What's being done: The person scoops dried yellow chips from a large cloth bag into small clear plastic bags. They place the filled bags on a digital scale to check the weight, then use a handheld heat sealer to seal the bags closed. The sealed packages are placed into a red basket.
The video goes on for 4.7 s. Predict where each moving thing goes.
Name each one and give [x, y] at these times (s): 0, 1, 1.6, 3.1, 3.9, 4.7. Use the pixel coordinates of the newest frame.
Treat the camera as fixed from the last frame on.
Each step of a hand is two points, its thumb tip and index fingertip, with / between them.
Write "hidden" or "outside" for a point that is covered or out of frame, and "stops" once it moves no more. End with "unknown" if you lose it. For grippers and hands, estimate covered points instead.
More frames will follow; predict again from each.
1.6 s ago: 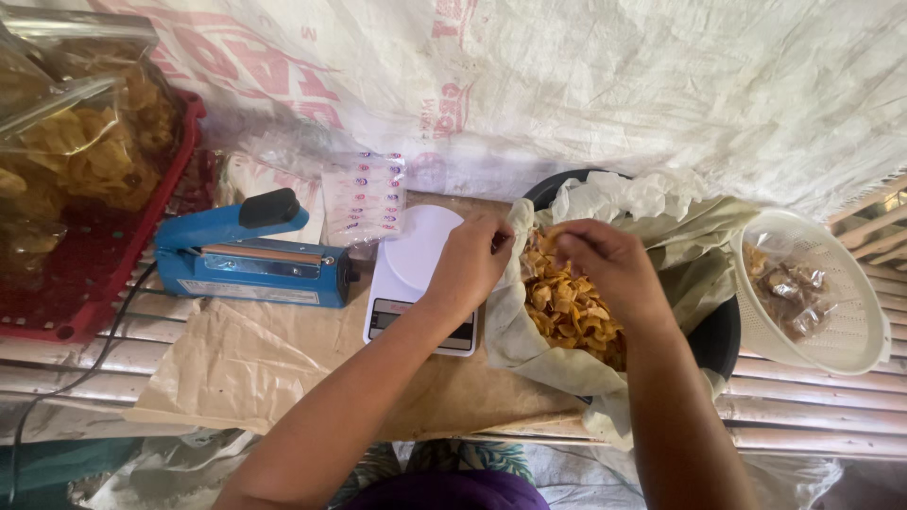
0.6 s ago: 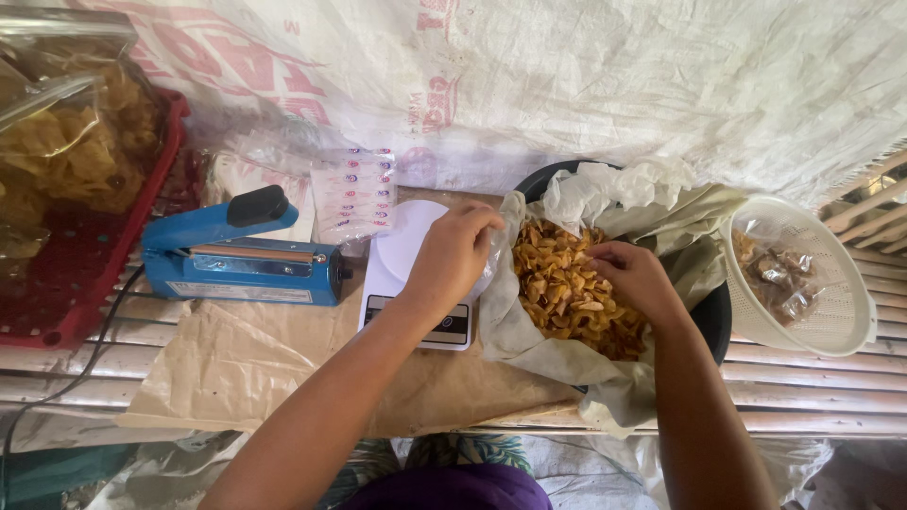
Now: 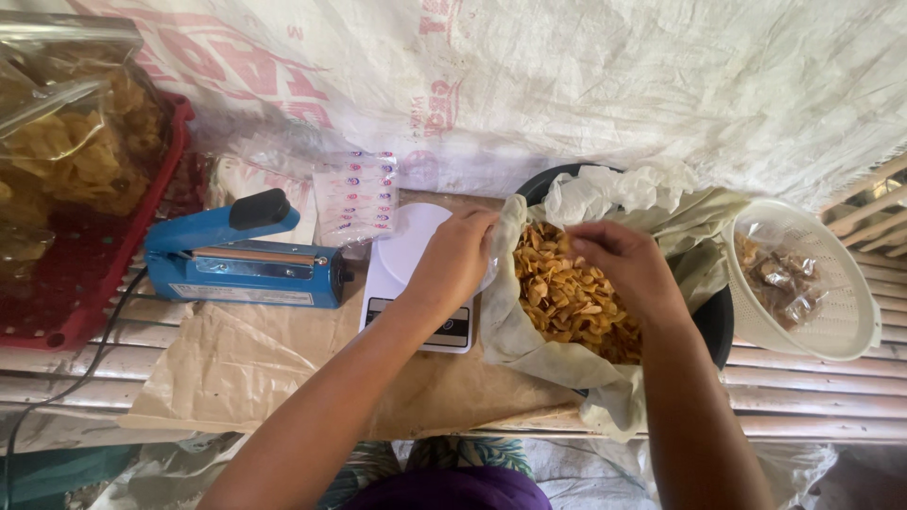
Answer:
left hand: [488, 235]/[498, 217] [478, 242]/[488, 212] [476, 245]/[487, 213] [485, 256]/[499, 225] stops
right hand: [578, 244]/[569, 232] [563, 243]/[562, 240] [553, 230]/[551, 221] [554, 221]/[549, 216] [554, 285]/[559, 276] [540, 269]/[541, 251]

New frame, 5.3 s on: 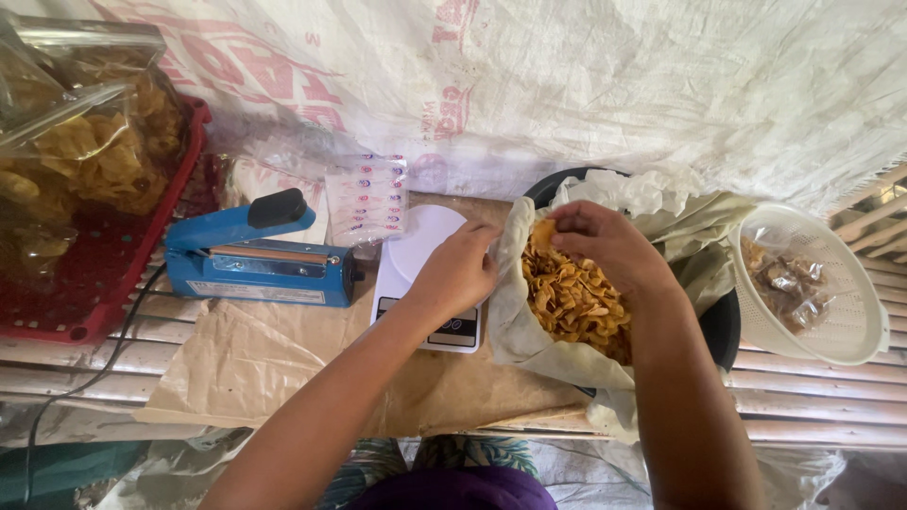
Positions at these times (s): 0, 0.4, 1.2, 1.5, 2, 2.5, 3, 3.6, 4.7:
small clear plastic bag for chips: [493, 259] [485, 250] [480, 242] [478, 245] [483, 252] [478, 239] [465, 242] [473, 252] [441, 250]
left hand: [486, 259]/[499, 234] [470, 252]/[485, 225] [466, 248]/[482, 217] [463, 252]/[477, 222] [474, 261]/[489, 233] [462, 252]/[475, 221] [459, 244]/[469, 211] [461, 257]/[476, 225] [433, 247]/[453, 219]
right hand: [554, 241]/[548, 222] [513, 246]/[504, 225] [583, 271]/[580, 257] [588, 258]/[582, 257] [498, 234]/[502, 234] [490, 200]/[480, 194] [581, 314]/[579, 289] [515, 238]/[507, 218] [585, 287]/[590, 275]

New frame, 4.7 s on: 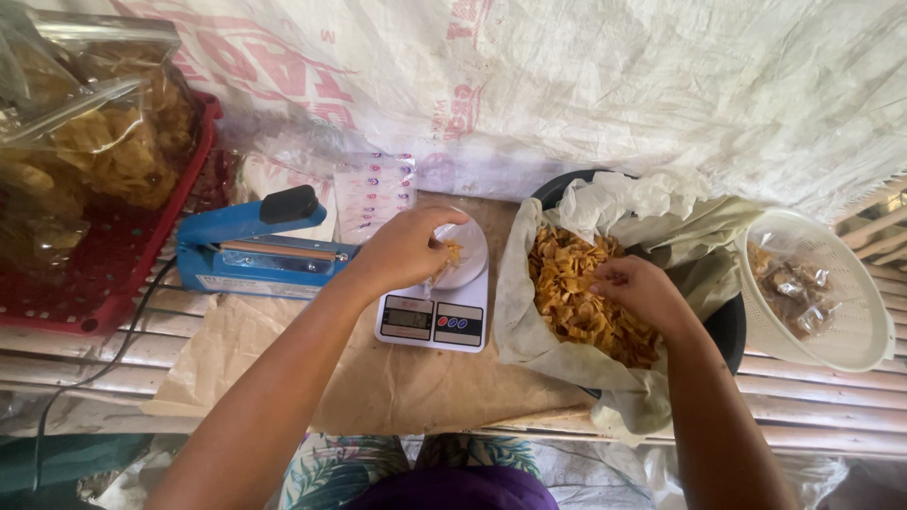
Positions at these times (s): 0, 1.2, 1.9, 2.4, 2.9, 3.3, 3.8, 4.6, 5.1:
small clear plastic bag for chips: [451, 252] [459, 257] [460, 230] [464, 244] [459, 252] [455, 251] [447, 250] [482, 239] [477, 241]
left hand: [443, 249]/[462, 221] [450, 257]/[480, 236] [444, 221]/[458, 213] [446, 252]/[459, 252] [428, 281]/[456, 274] [417, 294]/[442, 285] [431, 285]/[442, 275] [424, 241]/[462, 234] [451, 237]/[468, 224]
right hand: [592, 290]/[596, 279] [506, 252]/[472, 238] [501, 234]/[502, 235] [488, 262]/[472, 253] [515, 264]/[513, 262] [532, 263]/[513, 255] [472, 266]/[456, 246] [502, 220]/[497, 216] [601, 222]/[606, 217]

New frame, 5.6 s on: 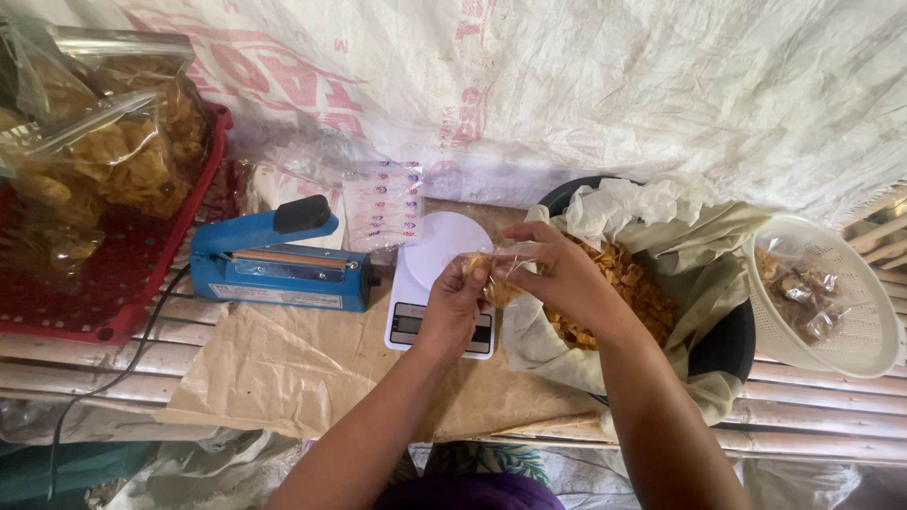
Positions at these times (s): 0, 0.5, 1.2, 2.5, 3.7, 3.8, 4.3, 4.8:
small clear plastic bag for chips: [490, 275] [500, 266] [494, 265] [458, 227] [469, 259] [469, 257] [458, 241] [472, 259]
left hand: [481, 267]/[489, 264] [468, 260]/[487, 259] [482, 278]/[498, 250] [417, 247]/[421, 226] [445, 283]/[458, 248] [442, 286]/[463, 268] [446, 270]/[461, 251] [457, 245]/[464, 237]
right hand: [501, 275]/[490, 256] [513, 259]/[509, 243] [522, 273]/[521, 248] [487, 240]/[478, 233] [512, 280]/[501, 272] [503, 285]/[492, 277] [465, 264]/[467, 254] [572, 242]/[574, 229]

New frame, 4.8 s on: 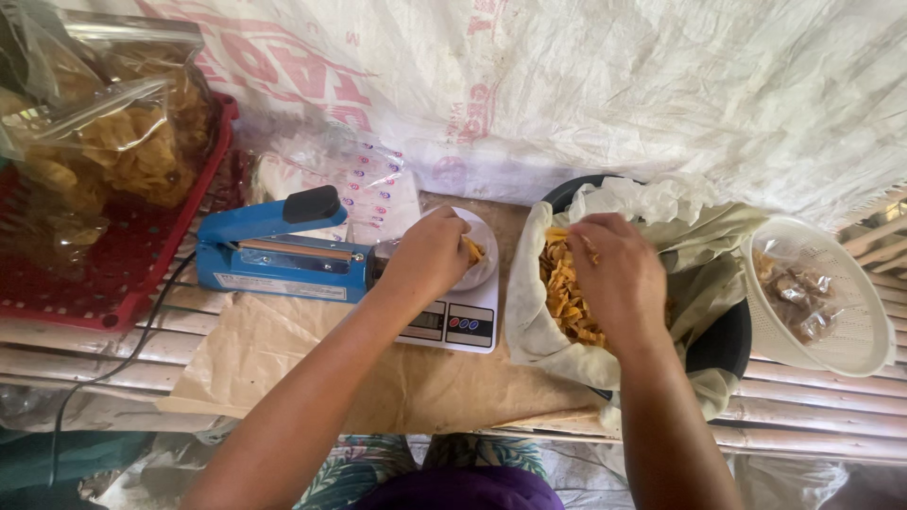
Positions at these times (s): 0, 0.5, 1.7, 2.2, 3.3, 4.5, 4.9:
small clear plastic bag for chips: [473, 255] [467, 245] [474, 255] [480, 261] [466, 253] [452, 255] [457, 256]
left hand: [459, 240]/[466, 233] [455, 252]/[457, 253] [459, 242]/[460, 233] [435, 251]/[446, 248] [436, 273]/[454, 268] [421, 282]/[445, 259] [423, 287]/[450, 269]
right hand: [573, 239]/[576, 227] [467, 263]/[457, 246] [501, 268]/[480, 233] [507, 253]/[520, 258] [553, 266]/[553, 259] [467, 267]/[466, 255] [567, 264]/[574, 256]

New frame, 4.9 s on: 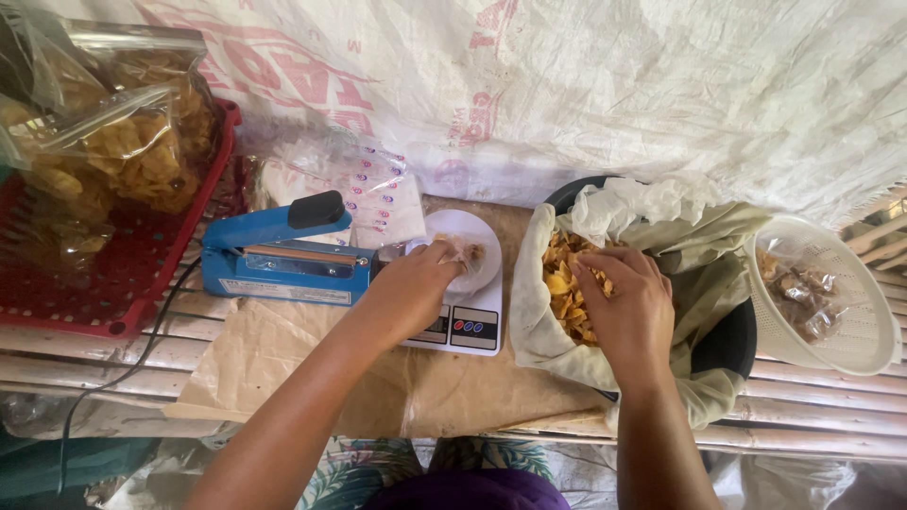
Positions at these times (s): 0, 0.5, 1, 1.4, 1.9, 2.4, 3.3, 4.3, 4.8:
small clear plastic bag for chips: [465, 258] [462, 257] [462, 251] [452, 248] [460, 254] [461, 253] [493, 282] [512, 247] [488, 258]
left hand: [431, 289]/[458, 271] [421, 304]/[450, 295] [431, 303]/[443, 284] [431, 299]/[443, 285] [425, 309]/[450, 287] [436, 309]/[457, 284] [475, 277]/[479, 263] [497, 272]/[501, 248] [441, 229]/[503, 260]
right hand: [576, 267]/[583, 259] [531, 296]/[519, 279] [476, 284]/[470, 267] [465, 261]/[466, 256] [580, 265]/[588, 256] [489, 308]/[475, 286] [509, 268]/[524, 268] [532, 242]/[523, 242] [513, 237]/[513, 234]

